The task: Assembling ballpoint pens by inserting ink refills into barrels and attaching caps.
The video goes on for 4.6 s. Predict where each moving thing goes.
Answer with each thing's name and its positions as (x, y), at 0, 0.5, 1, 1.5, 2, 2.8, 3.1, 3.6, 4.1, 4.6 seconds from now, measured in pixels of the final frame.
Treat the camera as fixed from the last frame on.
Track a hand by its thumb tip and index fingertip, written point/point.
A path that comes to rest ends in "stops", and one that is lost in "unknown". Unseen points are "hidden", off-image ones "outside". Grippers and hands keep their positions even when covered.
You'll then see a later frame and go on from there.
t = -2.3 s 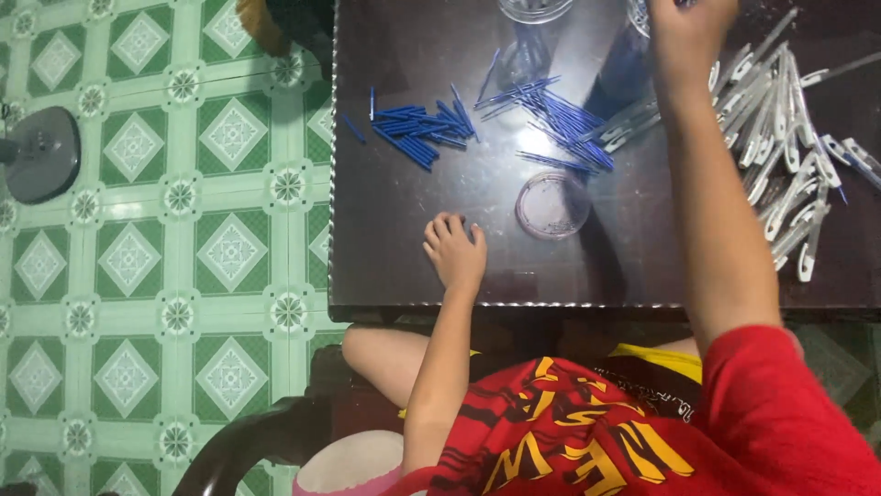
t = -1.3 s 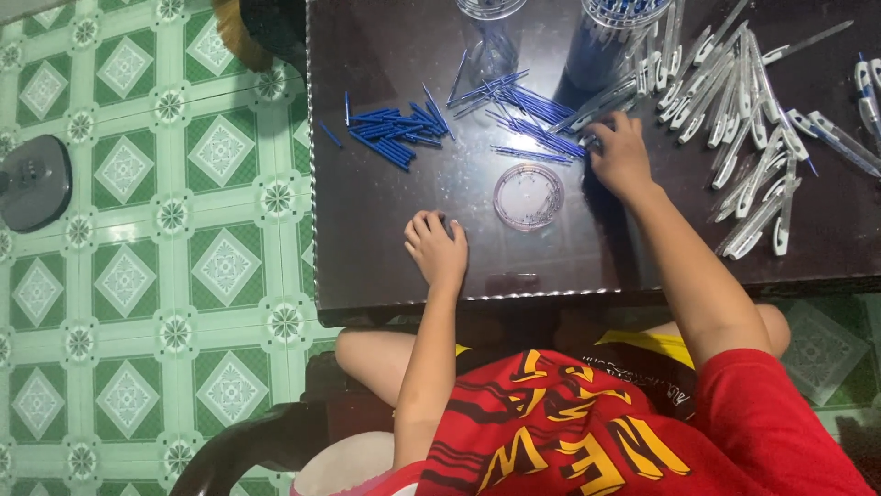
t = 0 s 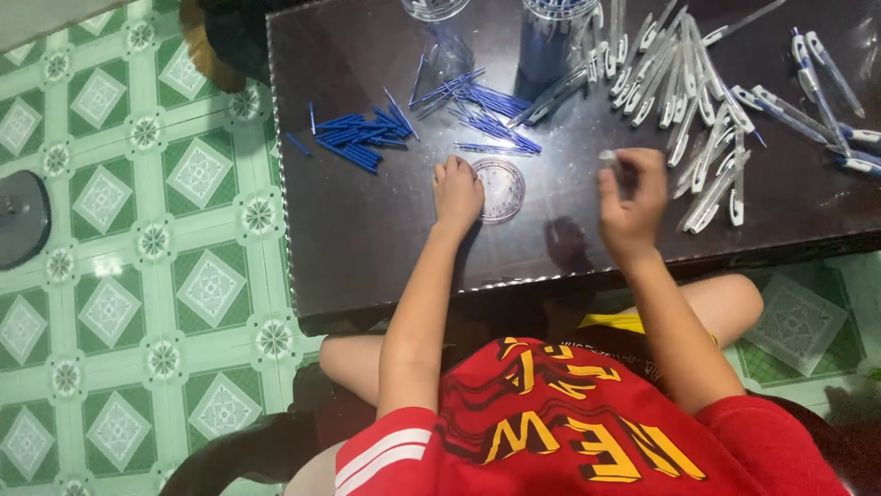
clear pen barrel with white clip: (607, 165) (514, 189) (510, 192) (511, 214) (563, 240) (555, 236) (531, 218) (530, 203) (547, 235) (540, 241)
thin blue ink refill: hidden hidden hidden hidden hidden (446, 144) (492, 172) (519, 151) (491, 179) (443, 163)
left hand: (477, 182)/(472, 180) (480, 177)/(481, 173) (493, 177)/(493, 167) (501, 200)/(496, 195) (454, 152)/(456, 134) (437, 152)/(436, 148) (488, 183)/(489, 182) (508, 193)/(510, 160) (469, 153)/(480, 160) (429, 161)/(441, 161)
right hand: (603, 166)/(617, 155) (505, 187)/(496, 168) (500, 190)/(489, 172) (503, 210)/(500, 198) (548, 208)/(550, 195) (541, 200)/(543, 187) (518, 178)/(520, 161) (520, 188)/(517, 167) (526, 201)/(525, 179) (516, 207)/(514, 188)

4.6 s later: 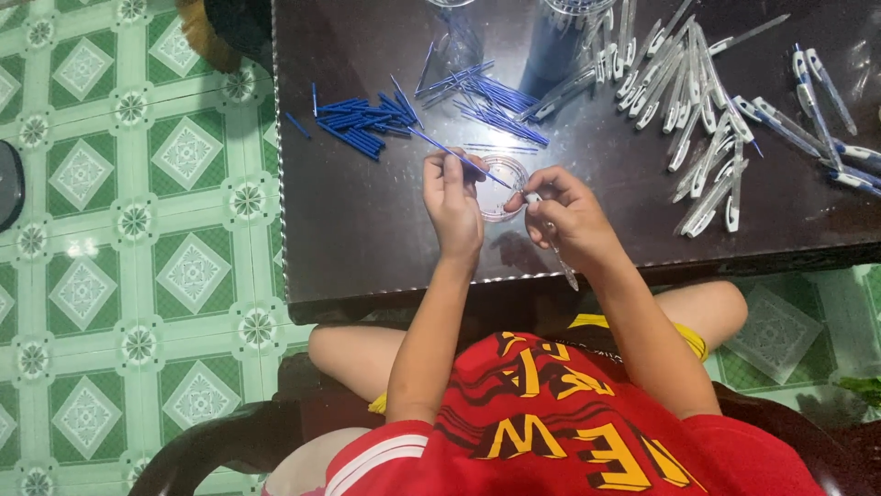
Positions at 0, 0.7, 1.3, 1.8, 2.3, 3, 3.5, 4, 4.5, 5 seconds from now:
clear pen barrel with white clip: (552, 241) (555, 239) (540, 220) (540, 222) (535, 253) (551, 264) (547, 261) (529, 269) (515, 255) hidden
thin blue ink refill: (461, 158) (466, 162) (457, 159) (469, 159) (461, 194) (514, 179) (510, 188) (504, 187) (488, 221) (490, 243)
blue plastic pen plunger tube: hidden hidden hidden hidden hidden hidden (364, 151) (393, 187) (447, 218) (425, 227)
left hand: (448, 155)/(458, 156) (455, 161)/(464, 160) (450, 159)/(459, 157) (465, 164)/(470, 168) (467, 194)/(468, 196) (381, 167)/(369, 163) (373, 156)/(360, 160) (395, 202)/(395, 202) (429, 225)/(432, 219) (398, 225)/(412, 225)
right hand: (529, 207)/(528, 187) (529, 209)/(526, 188) (520, 201)/(516, 181) (521, 201)/(518, 182) (505, 226)/(500, 206) (535, 221)/(530, 197) (532, 215)/(533, 205) (516, 211)/(517, 209) (512, 237)/(501, 240) (526, 255)/(511, 262)

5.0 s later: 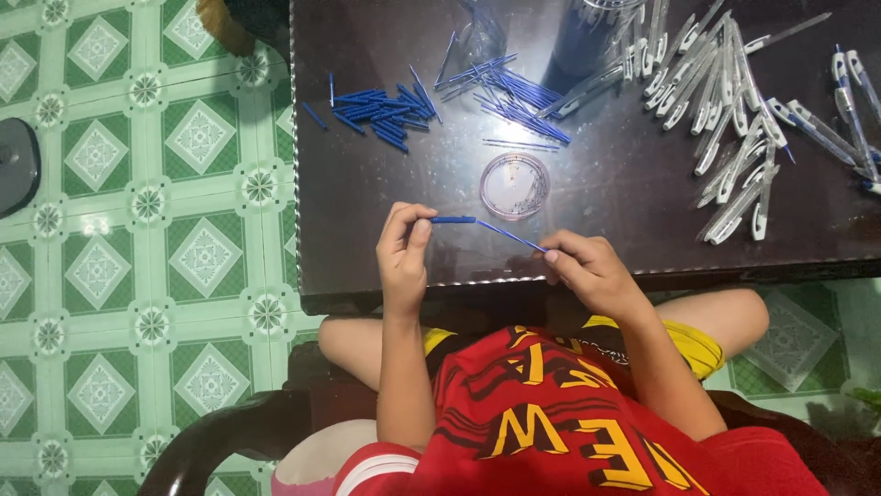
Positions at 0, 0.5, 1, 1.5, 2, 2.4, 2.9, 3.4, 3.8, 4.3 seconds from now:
clear pen barrel with white clip: hidden hidden hidden hidden (547, 263) (547, 262) (550, 263) (553, 250) (532, 257) (529, 260)
thin blue ink refill: (512, 237) (514, 239) (513, 244) (507, 243) (507, 242) (507, 236) (505, 238) (502, 237) (478, 235) (478, 243)
blue plastic pen plunger tube: (449, 219) (448, 224) (454, 229) (454, 229) (462, 224) (465, 210) (444, 202) (438, 229) (409, 238) (440, 227)
left hand: (422, 216)/(436, 216) (421, 219)/(435, 217) (426, 223)/(441, 220) (425, 222)/(440, 218) (461, 223)/(476, 218) (470, 209)/(490, 214) (446, 199)/(466, 206) (437, 225)/(456, 228) (404, 234)/(425, 235) (449, 226)/(453, 220)
right hand: (549, 251)/(533, 257) (551, 254)/(535, 263) (548, 257)/(531, 265) (549, 258)/(532, 267) (538, 252)/(523, 261) (526, 258)/(518, 252) (535, 262)/(533, 248) (530, 247)/(530, 240) (514, 256)/(523, 251) (515, 260)/(513, 250)

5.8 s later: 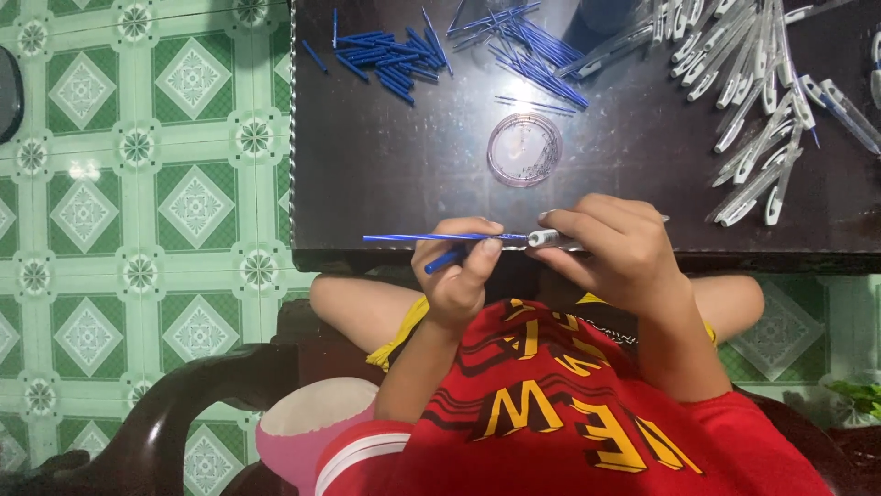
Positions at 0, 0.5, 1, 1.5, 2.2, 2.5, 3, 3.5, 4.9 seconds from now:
clear pen barrel with white clip: (571, 237) (553, 240) (550, 224) (558, 223) (559, 220) (556, 218) (543, 228) (539, 242) (549, 269)
thin blue ink refill: (440, 237) (462, 237) (473, 203) (478, 201) (482, 199) (482, 199) (482, 202) (485, 217) hidden
blue plastic pen plunger tube: (446, 259) (466, 252) (459, 226) (425, 184) (401, 175) (400, 173) (426, 176) (430, 193) (523, 259)
left hand: (492, 236)/(496, 229) (520, 233)/(522, 230) (494, 220)/(498, 203) (419, 186)/(435, 168) (387, 173)/(389, 160) (394, 169)/(390, 160) (439, 164)/(424, 169) (453, 185)/(438, 185) (518, 244)/(535, 253)
right hand: (539, 245)/(543, 227) (537, 239)/(524, 217) (526, 226)/(515, 208) (528, 222)/(520, 206) (531, 220)/(520, 204) (531, 218)/(519, 204) (520, 227)/(510, 211) (517, 246)/(510, 226) (524, 271)/(538, 257)

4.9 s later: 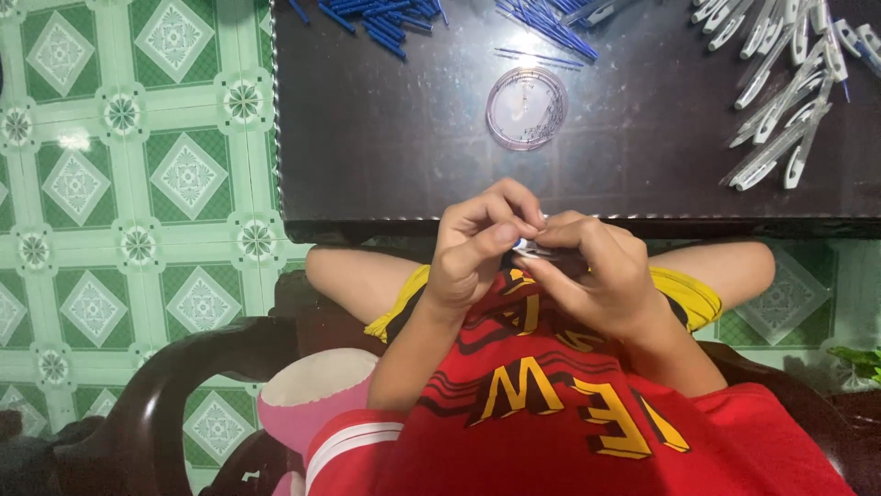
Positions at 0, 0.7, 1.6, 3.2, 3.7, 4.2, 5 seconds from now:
blue plastic pen plunger tube: (519, 244) (511, 236) (539, 253) hidden hidden hidden hidden
clear pen barrel with white clip: hidden hidden hidden (610, 7) (626, 30) (618, 11) (484, 191)
left hand: (514, 229)/(532, 237) (486, 217)/(499, 226) (473, 240)/(479, 245) (470, 144)/(449, 136) (471, 144)/(450, 137) (467, 144)/(445, 131) (480, 169)/(484, 152)
right hand: (521, 255)/(536, 240) (553, 258)/(547, 221) (549, 273)/(576, 243) unknown

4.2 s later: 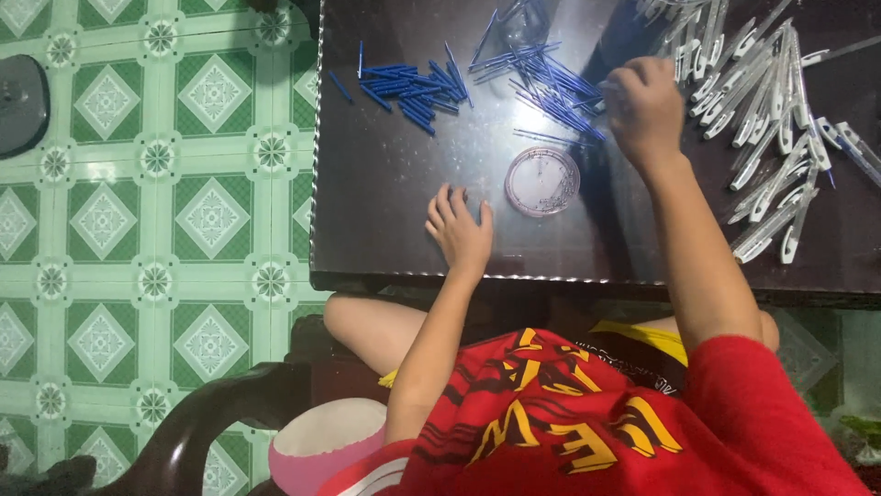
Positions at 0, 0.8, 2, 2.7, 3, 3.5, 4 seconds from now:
clear pen barrel with white clip: (619, 99) (497, 246) (513, 247) (503, 262) stops
thin blue ink refill: hidden (549, 137) (549, 137) (549, 137) (549, 137) (540, 126) (540, 188)
left hand: (483, 203)/(463, 190) (494, 225)/(497, 210) (520, 226)/(526, 209) (514, 224)/(518, 211) (517, 225)/(520, 211) (513, 220)/(521, 207) (511, 221)/(515, 209)
right hand: (606, 80)/(614, 84) (539, 171)/(546, 165) (528, 209)/(523, 208) (521, 208)/(516, 208) (512, 217)/(510, 217) (539, 123)/(538, 123) (542, 196)/(538, 191)

